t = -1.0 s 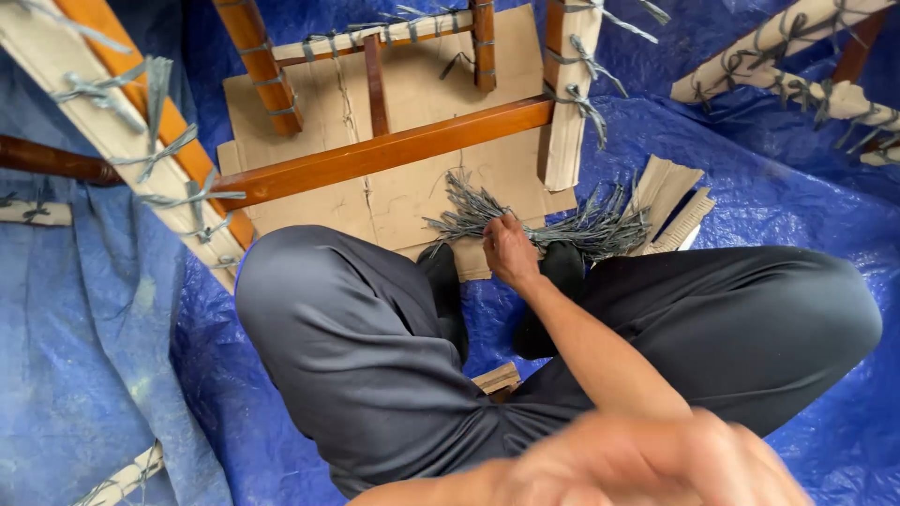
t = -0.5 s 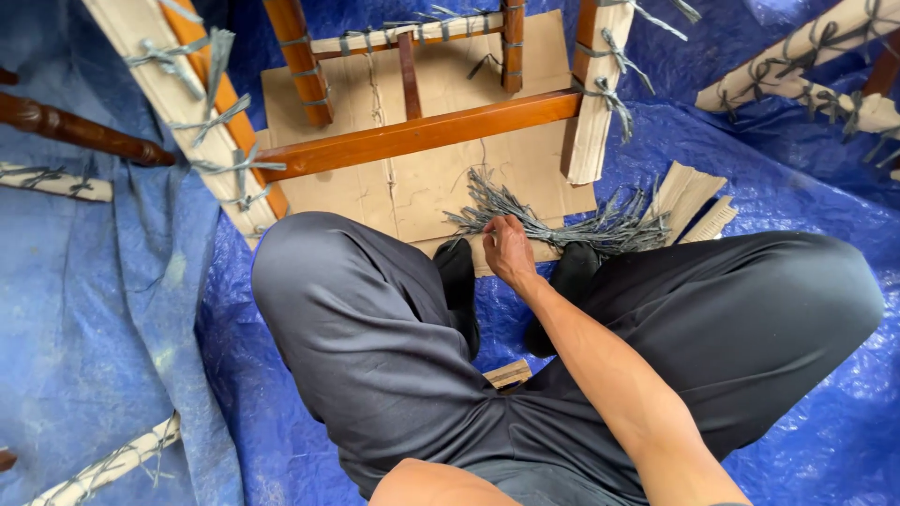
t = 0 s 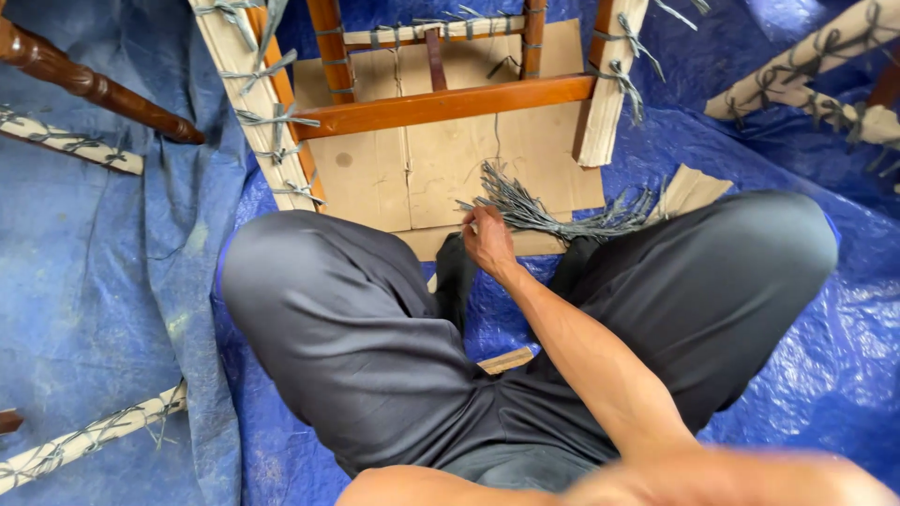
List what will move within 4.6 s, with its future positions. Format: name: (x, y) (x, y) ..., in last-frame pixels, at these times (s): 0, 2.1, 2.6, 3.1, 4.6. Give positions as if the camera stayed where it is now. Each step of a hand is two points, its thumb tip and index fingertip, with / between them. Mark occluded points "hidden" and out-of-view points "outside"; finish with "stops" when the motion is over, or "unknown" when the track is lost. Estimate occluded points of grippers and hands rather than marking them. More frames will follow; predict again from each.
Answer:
bundle of grey plastic ties: (565, 225) (609, 185) (534, 172) (608, 145) (541, 208)
small wooden stool: (506, 361) (506, 361) (507, 374) (507, 388) (511, 373)
right hand: (469, 230)/(469, 224) (616, 183)/(619, 177) (587, 166)/(590, 160) (603, 159)/(602, 153) (528, 208)/(532, 201)

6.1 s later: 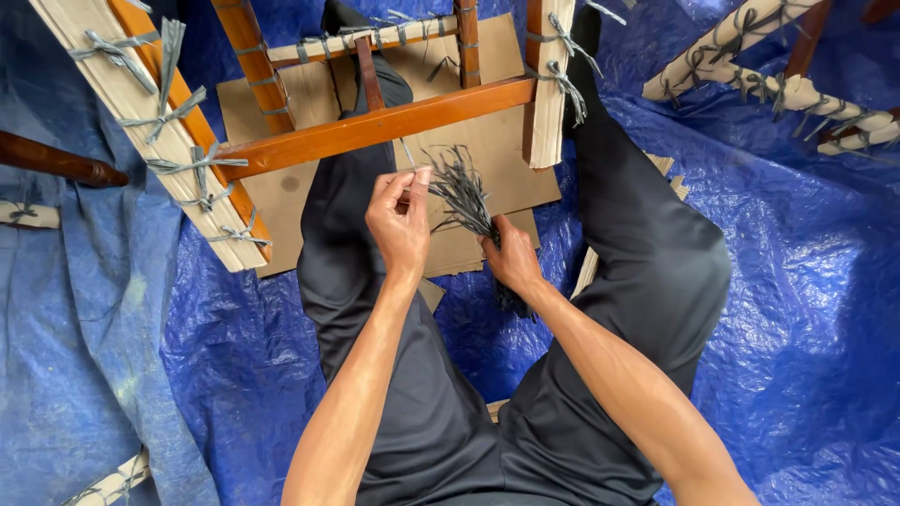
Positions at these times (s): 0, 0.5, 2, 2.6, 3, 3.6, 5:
bundle of grey plastic ties: (487, 229) (481, 266) stops
grey plastic tie: (412, 159) (519, 156) (603, 243) (544, 117) (546, 134) (553, 136) (545, 127)
left hand: (428, 175)/(426, 181) (538, 191)/(538, 184) (499, 147)/(499, 123) (495, 124)/(499, 126) (506, 141)/(515, 140) (518, 137)/(524, 133) (539, 104)/(546, 104)
right hand: (481, 235)/(489, 230) (524, 243)/(525, 209) (588, 139)/(576, 142) (571, 119)/(583, 124) (586, 127)/(579, 136) (576, 153)/(580, 145) (554, 140)/(546, 126)

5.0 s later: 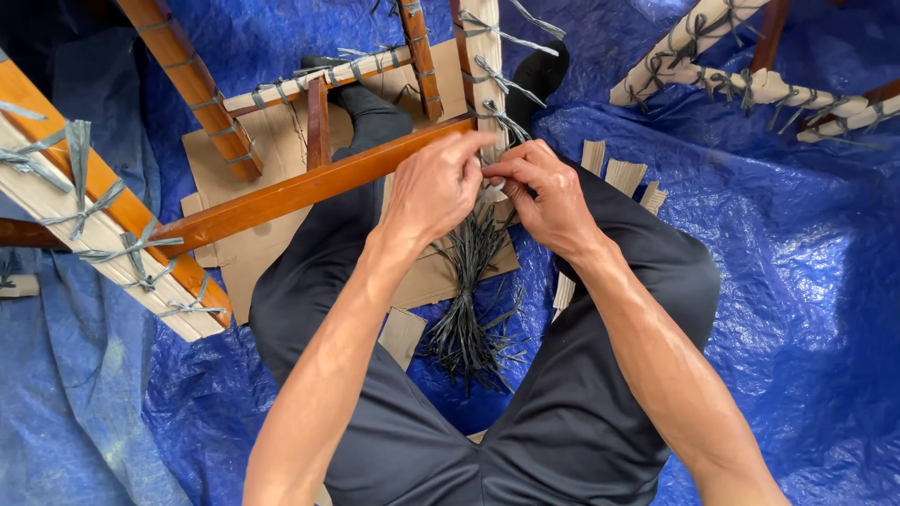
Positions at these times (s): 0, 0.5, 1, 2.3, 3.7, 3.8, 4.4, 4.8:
grey plastic tie: (488, 171) (500, 179) (500, 152) (480, 164) (501, 158) stops
left hand: (477, 152)/(485, 149) (485, 158)/(495, 177) (443, 160)/(459, 171) (455, 180)/(461, 186) (489, 160)/(483, 154) (490, 156)/(485, 152) (493, 152)/(492, 147) (469, 137)/(471, 134)
right hand: (502, 181)/(491, 169) (497, 182)/(503, 174) (538, 136)/(534, 145) (498, 166)/(503, 164) (502, 159)/(510, 149) (504, 154)/(514, 148) (507, 157)/(516, 155) (513, 163)/(521, 166)

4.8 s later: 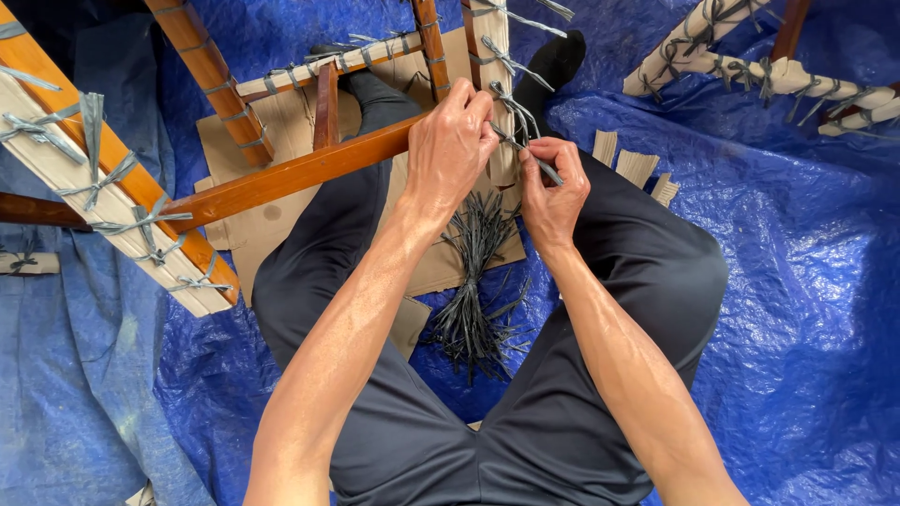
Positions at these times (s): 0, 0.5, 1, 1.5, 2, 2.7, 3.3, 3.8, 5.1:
bundle of grey plastic ties: (472, 281) (472, 281) (472, 281) (466, 288) (474, 285) (486, 305) (546, 337) (508, 370) (323, 293)
left hand: (482, 122)/(483, 119) (428, 205)/(433, 190) (391, 289)/(393, 277) (396, 301)/(398, 290) (433, 305)/(432, 294) (463, 329)/(460, 323) (436, 420)/(433, 407) outside/(276, 498) (334, 180)/(329, 187)
right hand: (524, 150)/(532, 152) (546, 189)/(552, 186) (483, 284)/(492, 277) (474, 298)/(490, 289) (466, 289)/(491, 274) (475, 302)/(480, 295) (549, 293)/(535, 289) (553, 304)/(521, 302) (408, 292)/(406, 296)

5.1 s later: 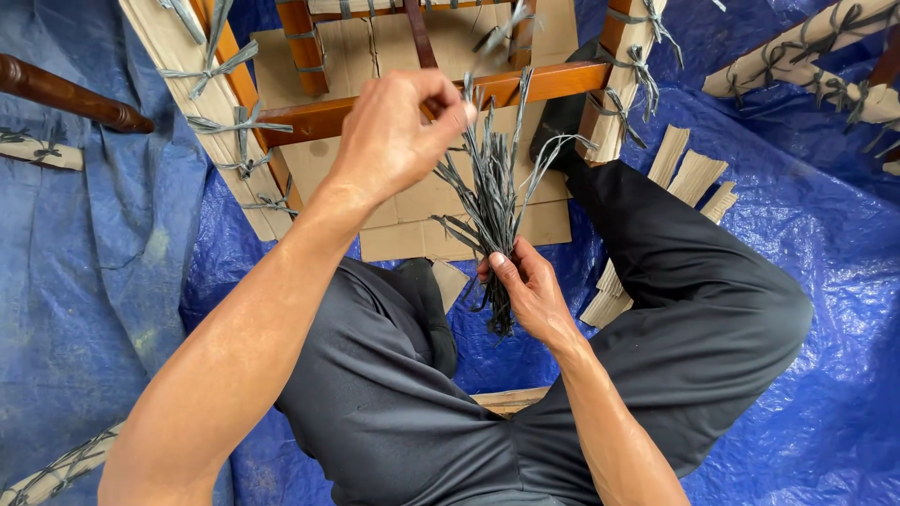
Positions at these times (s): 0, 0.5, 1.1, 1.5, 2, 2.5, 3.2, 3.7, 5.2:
bundle of grey plastic ties: (498, 239) (502, 279) (485, 284) stops
grey plastic tie: (471, 105) (447, 106) (443, 122) (442, 122) (441, 126) (445, 135) (441, 175) (375, 164) (339, 88)
long cardboard strip: hidden hidden (647, 205) (650, 202) (645, 213) (573, 240) (492, 277) (521, 190) (440, 110)
left hand: (471, 117)/(456, 124) (422, 49)/(409, 71) (421, 73)/(407, 90) (421, 80)/(411, 88) (423, 86)/(416, 93) (438, 99)/(424, 107) (445, 182)/(449, 173) (398, 123)/(404, 132) (358, 115)/(341, 98)
right hand: (493, 255)/(485, 258) (498, 286)/(506, 296) (572, 266)/(588, 261) (599, 272)/(612, 270) (581, 270)/(588, 270) (543, 258)/(549, 254) (487, 312)/(501, 302) (654, 191)/(652, 202) (602, 99)/(598, 109)

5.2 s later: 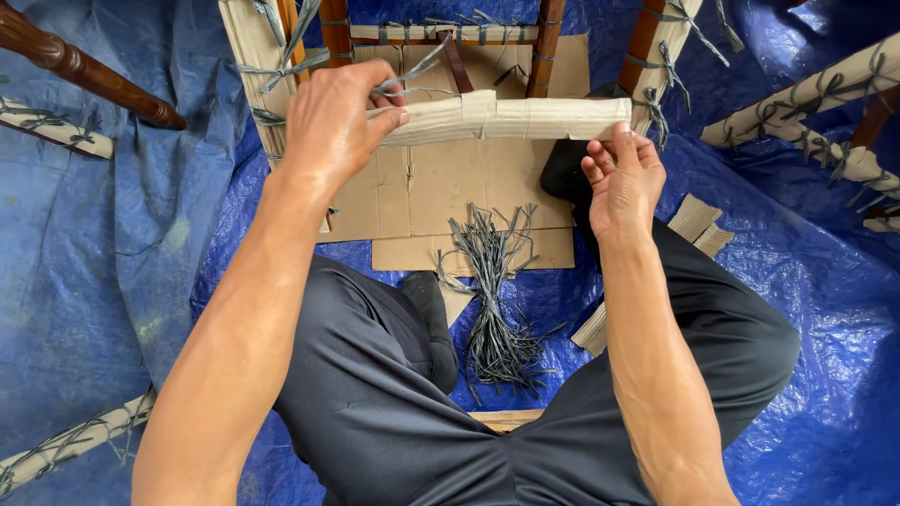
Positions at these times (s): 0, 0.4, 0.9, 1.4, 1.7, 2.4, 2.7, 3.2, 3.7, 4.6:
grey plastic tie: (391, 90) (390, 84) (397, 91) (409, 90) (414, 85) (412, 73) (421, 97) (453, 211) (438, 181) (444, 111)
left hand: (405, 116)/(392, 99) (405, 111)/(391, 95) (409, 108)/(399, 90) (418, 132)/(406, 95) (412, 123)/(411, 91) (428, 81)/(416, 87) (415, 34)/(444, 83) (439, 118)/(429, 95) (438, 126)/(425, 98) (449, 92)/(427, 90)
right hand: (624, 124)/(620, 133) (609, 143)/(631, 129) (555, 144)/(573, 107) (545, 129)/(558, 90) (548, 126)/(565, 88) (541, 144)/(553, 128) (420, 167)/(415, 154) (462, 198)/(453, 199) (460, 121)/(451, 137) (453, 125)/(441, 148)

